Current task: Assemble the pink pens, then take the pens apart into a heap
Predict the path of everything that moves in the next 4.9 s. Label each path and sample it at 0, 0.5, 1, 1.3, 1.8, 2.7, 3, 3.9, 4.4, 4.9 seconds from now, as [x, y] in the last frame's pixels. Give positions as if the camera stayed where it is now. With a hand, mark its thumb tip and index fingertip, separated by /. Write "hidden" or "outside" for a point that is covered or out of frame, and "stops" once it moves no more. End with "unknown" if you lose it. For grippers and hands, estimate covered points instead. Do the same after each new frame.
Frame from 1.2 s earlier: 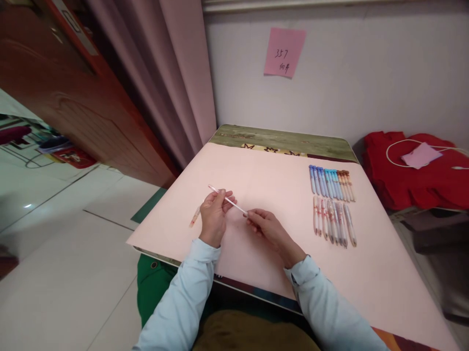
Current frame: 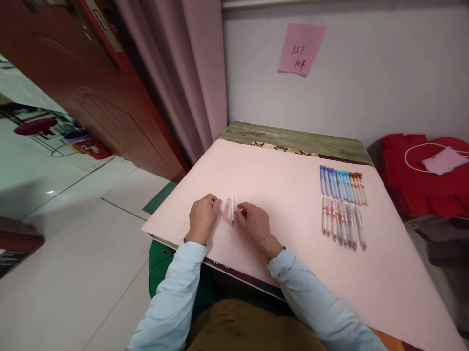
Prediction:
pink pen: [324, 215] [324, 215] [324, 215] [324, 215] [322, 209] [237, 195] [243, 193] [241, 191] [236, 193] [239, 197]
left hand: [222, 201]/[220, 206] [220, 204]/[213, 198] [227, 205]/[218, 193] [239, 219]/[225, 196] [234, 208]/[223, 192] [236, 192]/[240, 189] [239, 190]/[246, 190] [241, 186]/[241, 189] [235, 186]/[234, 188] [238, 188]/[237, 190]
right hand: [239, 212]/[237, 209] [237, 213]/[231, 208] [299, 212]/[299, 210] [325, 221]/[333, 226] [323, 217]/[328, 223] [245, 203]/[238, 207] [247, 203]/[245, 210] [248, 197]/[245, 208] [243, 205]/[248, 205] [249, 199]/[243, 209]

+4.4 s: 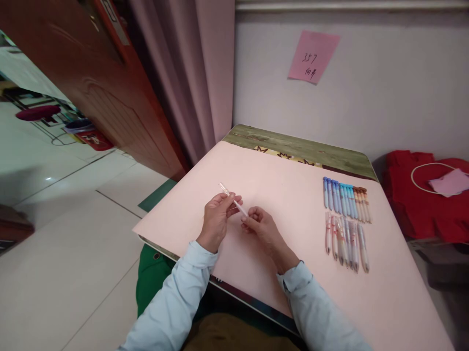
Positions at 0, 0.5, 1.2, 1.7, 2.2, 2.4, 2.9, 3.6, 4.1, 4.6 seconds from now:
pink pen: [236, 203] [239, 207] [228, 201] [221, 197] [227, 205] [229, 205] [227, 201] hidden hidden hidden
pink pen: [328, 234] [328, 234] [328, 234] [328, 234] [328, 234] [328, 234] [333, 220] [242, 196] [234, 193] [233, 196]
left hand: [235, 194]/[234, 195] [238, 197]/[236, 198] [231, 192]/[228, 193] [227, 183]/[224, 184] [229, 209]/[225, 212] [234, 206]/[225, 210] [226, 188]/[220, 195] [240, 190]/[245, 191] [237, 186]/[238, 189] [234, 188]/[235, 189]
right hand: [241, 215]/[247, 214] [248, 208]/[241, 218] [243, 209]/[243, 219] [233, 214]/[234, 219] [270, 211]/[270, 220] [314, 225]/[319, 231] [332, 233]/[336, 237] [245, 203]/[242, 215] [248, 195]/[237, 214] [238, 203]/[239, 210]

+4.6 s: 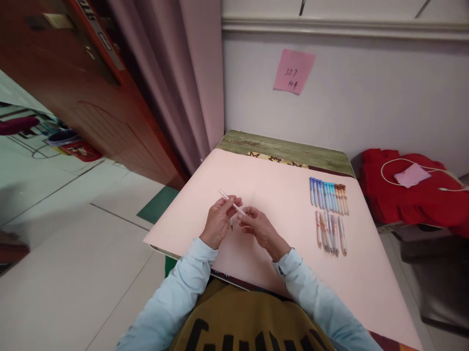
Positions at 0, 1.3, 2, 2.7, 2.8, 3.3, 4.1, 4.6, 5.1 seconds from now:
pink pen: [234, 206] [212, 201] [220, 208] [226, 215] [226, 215] hidden hidden hidden hidden
pink pen: [319, 230] [319, 230] [319, 230] [319, 221] [319, 221] [256, 218] [234, 207] stops
left hand: [235, 198]/[234, 198] [209, 192]/[207, 193] [222, 196]/[220, 196] [222, 206]/[219, 210] [215, 207]/[214, 209] [241, 207]/[244, 206] [236, 201]/[238, 205] [232, 199]/[232, 201] [232, 200]/[232, 201]
right hand: [239, 211]/[240, 216] [248, 219]/[248, 225] [257, 218]/[255, 222] [317, 229]/[325, 233] [319, 228]/[326, 232] [261, 219]/[263, 225] [238, 214]/[237, 224] [235, 214]/[236, 219] [238, 208]/[236, 217]

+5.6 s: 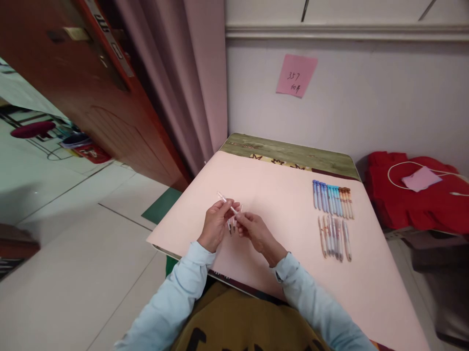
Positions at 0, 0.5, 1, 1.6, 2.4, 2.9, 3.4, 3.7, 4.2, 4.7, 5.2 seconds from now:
pink pen: [232, 208] [227, 206] [214, 206] [214, 196] [229, 208] hidden hidden hidden hidden hidden hidden
pink pen: [322, 237] [322, 237] [322, 237] [322, 237] [325, 225] [274, 225] [219, 223] [214, 213] [217, 207] [223, 207] [224, 205]
left hand: [232, 201]/[233, 202] [227, 198]/[227, 199] [216, 196]/[214, 197] [220, 190]/[217, 192] [232, 208]/[225, 214] [243, 212]/[244, 214] [227, 208]/[230, 209] [228, 204]/[230, 209] [227, 200]/[227, 203] stops
right hand: [237, 212]/[237, 221] [235, 216]/[241, 218] [248, 214]/[249, 226] [243, 218]/[241, 225] [319, 229]/[325, 233] [274, 217]/[272, 222] [231, 216]/[226, 224] [228, 219]/[225, 226] [230, 214]/[233, 220] [235, 210]/[233, 219] [233, 214]/[235, 221]

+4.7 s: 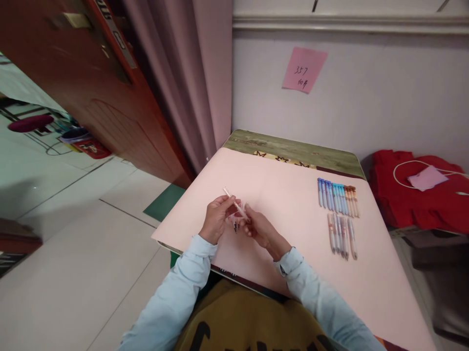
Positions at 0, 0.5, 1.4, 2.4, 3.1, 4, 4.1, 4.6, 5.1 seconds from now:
pink pen: [236, 204] [235, 203] [237, 203] [221, 210] hidden hidden hidden hidden hidden
translucent pale pen: [331, 234] [331, 234] [331, 234] [331, 234] [331, 222] [251, 208] [251, 207] [257, 208] [252, 207]
left hand: [235, 196]/[234, 199] [234, 197]/[232, 199] [239, 193]/[236, 196] [223, 213]/[221, 208] [232, 204]/[229, 198] [255, 205]/[255, 206] [256, 204]/[254, 204] [259, 199]/[255, 201] [252, 199]/[249, 200]
right hand: [242, 207]/[239, 216] [240, 212]/[242, 219] [256, 211]/[252, 217] [235, 232]/[238, 231] [333, 229]/[339, 236] [252, 216]/[249, 220] [253, 216]/[252, 219] [263, 204]/[256, 215] [256, 214]/[257, 216]

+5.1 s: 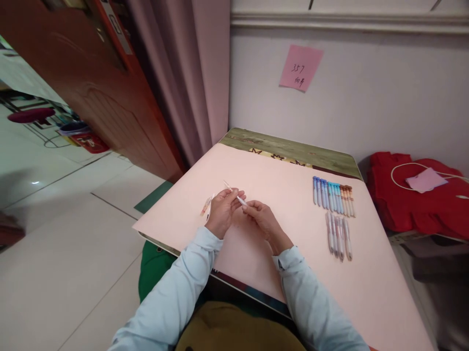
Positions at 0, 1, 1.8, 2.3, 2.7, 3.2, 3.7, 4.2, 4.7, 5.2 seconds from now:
translucent pale pen: [237, 197] [223, 195] [226, 191] [207, 182] [210, 205] hidden hidden hidden hidden hidden
translucent pale pen: [329, 233] [329, 233] [329, 233] [329, 233] [329, 233] [329, 233] [335, 240] [230, 207] [231, 197] [229, 193]
left hand: [240, 190]/[237, 191] [221, 185]/[218, 187] [230, 182]/[229, 182] [213, 182]/[210, 182] [216, 207]/[210, 215] [211, 201]/[207, 207] [205, 199]/[202, 205] [235, 197]/[237, 197] [237, 193]/[240, 196] [235, 191]/[235, 192]
right hand: [242, 206]/[245, 210] [243, 209]/[246, 212] [241, 206]/[242, 204] [235, 210]/[236, 207] [258, 206]/[258, 205] [328, 232]/[340, 236] [341, 234]/[346, 240] [236, 204]/[233, 218] [239, 204]/[234, 215] [243, 204]/[241, 215]

